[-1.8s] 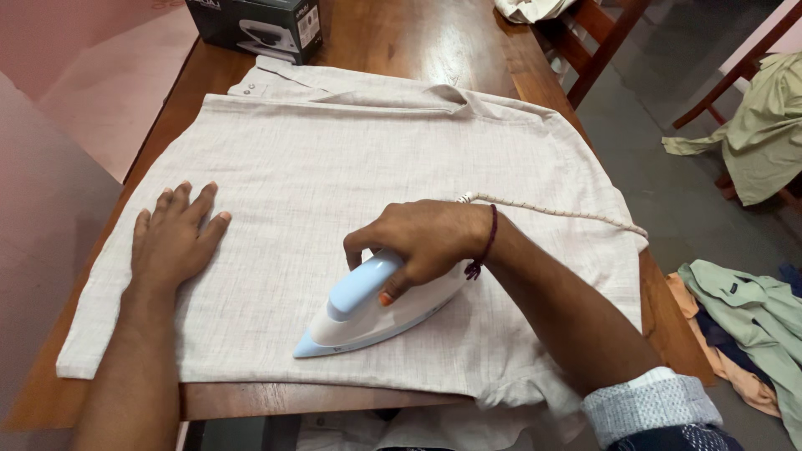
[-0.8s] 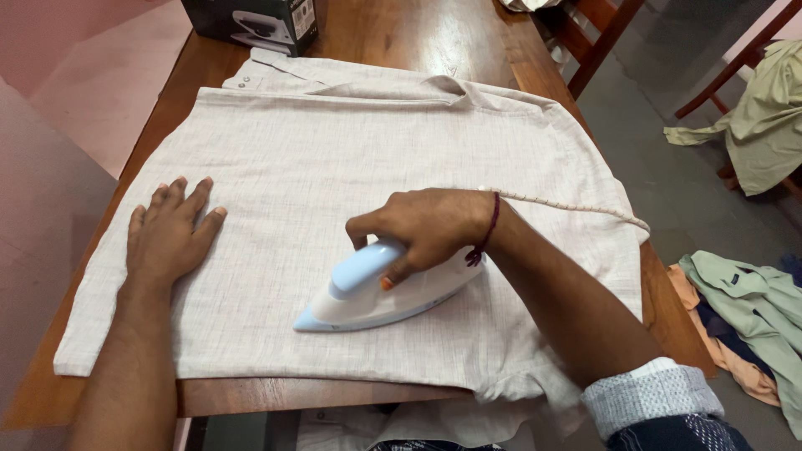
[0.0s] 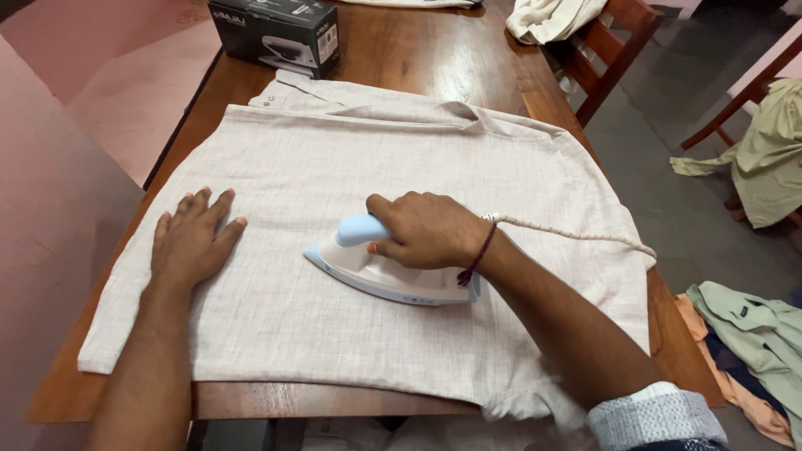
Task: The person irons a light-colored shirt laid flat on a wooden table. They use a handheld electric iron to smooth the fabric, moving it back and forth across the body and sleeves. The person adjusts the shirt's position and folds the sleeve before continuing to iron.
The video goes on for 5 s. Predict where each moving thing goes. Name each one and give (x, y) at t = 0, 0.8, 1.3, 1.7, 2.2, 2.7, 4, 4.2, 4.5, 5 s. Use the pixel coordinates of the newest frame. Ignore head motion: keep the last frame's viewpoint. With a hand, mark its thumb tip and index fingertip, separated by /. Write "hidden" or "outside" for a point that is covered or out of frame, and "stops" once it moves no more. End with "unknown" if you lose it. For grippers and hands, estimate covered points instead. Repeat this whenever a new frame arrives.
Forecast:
white and blue electric iron: (391, 263) (341, 277) (265, 234) (261, 258) (270, 306) (276, 262) (372, 308) (387, 322) (406, 262) (426, 296)
left hand: (242, 223)/(228, 193) (149, 213)/(156, 202) (108, 201)/(139, 196) (110, 198)/(149, 198) (112, 200)/(151, 203) (133, 202)/(159, 206) (187, 236)/(185, 215) stops
right hand: (372, 250)/(384, 227) (333, 263)/(322, 233) (232, 209)/(229, 179) (236, 249)/(210, 217) (258, 312)/(210, 282) (255, 255)/(233, 222) (367, 311)/(332, 275) (397, 334)/(352, 301) (396, 247)/(379, 211) (428, 300)/(396, 263)

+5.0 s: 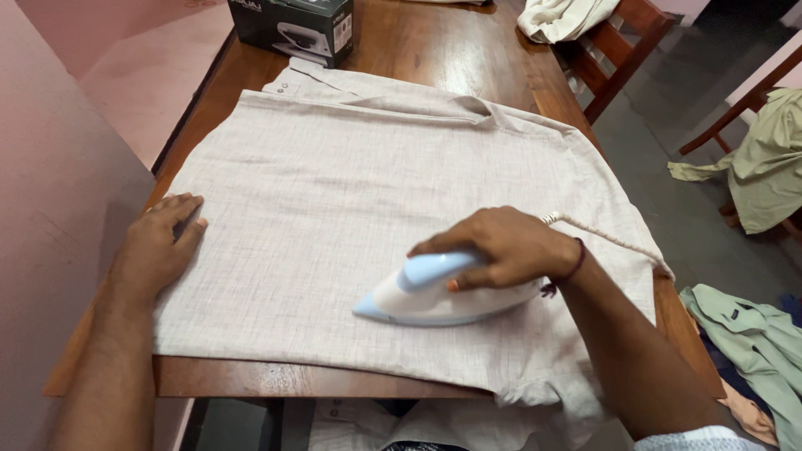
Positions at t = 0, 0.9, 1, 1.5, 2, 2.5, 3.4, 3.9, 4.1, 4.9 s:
white and blue electric iron: (445, 288) (471, 307) (476, 313) (391, 271) (279, 218) (263, 237) (244, 247) (230, 240) (234, 229) (229, 226)
left hand: (203, 221)/(199, 198) (199, 220)/(195, 200) (200, 218)/(195, 198) (144, 187)/(151, 179) (120, 183)/(139, 175) (113, 180)/(140, 174) (77, 186)/(123, 173) (83, 190)/(125, 175) stops
right hand: (448, 291)/(416, 255) (483, 314)/(444, 273) (494, 324)/(451, 283) (391, 256)/(363, 216) (243, 185)/(243, 155) (233, 222)/(220, 194) (199, 224)/(214, 206) (188, 215)/(208, 194) (190, 195)/(212, 180) (191, 192)/(211, 176)

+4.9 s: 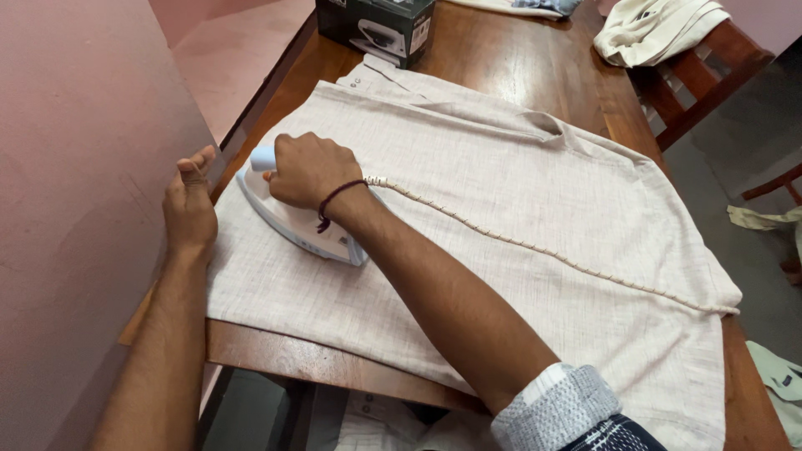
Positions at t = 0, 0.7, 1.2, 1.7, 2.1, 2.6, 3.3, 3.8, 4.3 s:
white and blue electric iron: (298, 214) (288, 232) (292, 240) (284, 258) (287, 276) (313, 291) (319, 307) (342, 312) (363, 329)
left hand: (182, 163)/(207, 152) (125, 146)/(191, 142) (236, 199)/(250, 172) (241, 202)/(231, 144) (245, 203)/(226, 144) (244, 201)/(223, 147) (263, 156)/(257, 123) (272, 195)/(275, 175) (284, 199)/(282, 181)
right hand: (271, 177)/(289, 164) (261, 211)/(273, 190) (268, 228)/(266, 203) (258, 248)/(262, 225) (257, 274)/(261, 250) (274, 278)/(289, 255) (285, 295)/(304, 272) (307, 292)/(327, 274) (346, 312)/(358, 288)

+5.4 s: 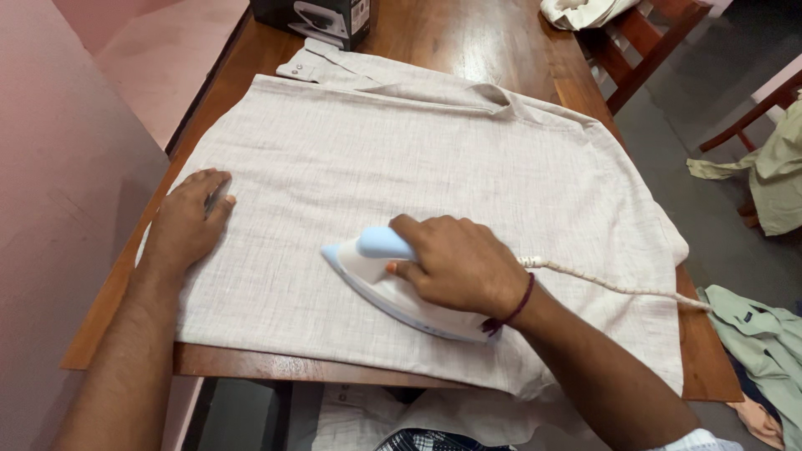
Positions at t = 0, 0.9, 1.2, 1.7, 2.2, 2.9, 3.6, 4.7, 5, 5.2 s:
white and blue electric iron: (407, 286) (459, 261) (465, 256) (350, 266) (338, 242) (370, 239) (425, 245) (469, 266) (463, 262) (446, 251)
left hand: (230, 197)/(226, 176) (233, 197)/(225, 173) (231, 197)/(222, 168) (221, 196)/(216, 167) (231, 201)/(225, 175) (247, 206)/(230, 173) (246, 211)/(230, 177) (249, 210)/(233, 177) (243, 211)/(228, 181) (239, 206)/(228, 178)
right hand: (390, 272)/(404, 249) (446, 233)/(459, 216) (451, 224)/(469, 208) (324, 245)/(345, 227) (306, 218)/(329, 202) (350, 210)/(371, 196) (409, 220)/(427, 205) (457, 247)/(461, 223) (449, 243)/(454, 221) (429, 231)/(435, 210)

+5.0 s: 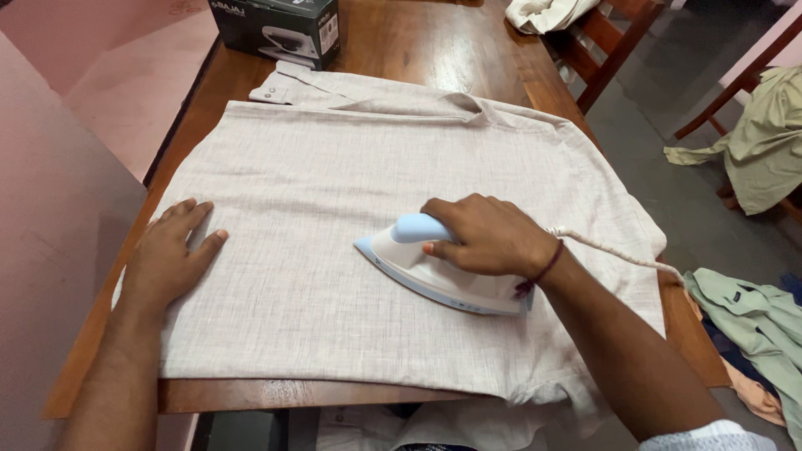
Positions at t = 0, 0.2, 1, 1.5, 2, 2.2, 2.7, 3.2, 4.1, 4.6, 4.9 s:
white and blue electric iron: (442, 268) (425, 258) (449, 328) (437, 302) (430, 245) (433, 260) (456, 287) (437, 251) (456, 288) (439, 250) (451, 276)
left hand: (222, 235)/(205, 206) (217, 230)/(204, 202) (214, 228)/(199, 201) (314, 195)/(303, 171) (281, 206)/(266, 175) (277, 209)/(260, 176) (268, 206)/(248, 175) (257, 204)/(238, 176) stops
right hand: (427, 250)/(431, 229) (406, 240)/(412, 219) (471, 335)/(424, 306) (443, 312)/(412, 277) (411, 232)/(415, 202) (419, 249)/(418, 220) (459, 295)/(438, 262) (420, 239)/(441, 216) (460, 297)/(443, 261) (426, 244)/(443, 222) (458, 284)/(438, 247)

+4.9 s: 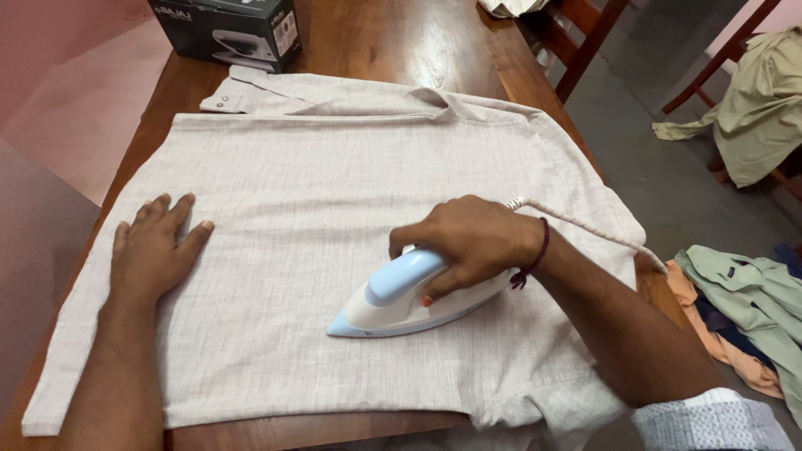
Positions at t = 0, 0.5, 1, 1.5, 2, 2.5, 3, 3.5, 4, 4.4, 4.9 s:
white and blue electric iron: (416, 292) (441, 185) (602, 127) (571, 135) (564, 117) (470, 167) (453, 264) (484, 301) (626, 226) (700, 260) (676, 262)
off-white linen shirt: (345, 246) (345, 246) (344, 248) (346, 243) (346, 229) stops
left hand: (210, 226)/(190, 198) (214, 227)/(193, 198) (226, 230)/(206, 199) (232, 227)/(209, 193) (231, 221)/(208, 190) (205, 235)/(181, 205) (202, 242)/(177, 209) (203, 241)/(179, 208) (199, 234)/(175, 200) (477, 405)/(476, 395) (531, 374)/(529, 356)
right hand: (424, 300)/(400, 261) (490, 183)/(472, 160) (633, 137)/(604, 137) (593, 146)/(597, 139) (585, 120)/(587, 120) (491, 173)/(497, 125) (443, 267)/(443, 221) (484, 313)/(467, 266) (674, 260)/(657, 238) (747, 306)/(727, 270) (665, 302)/(676, 280)

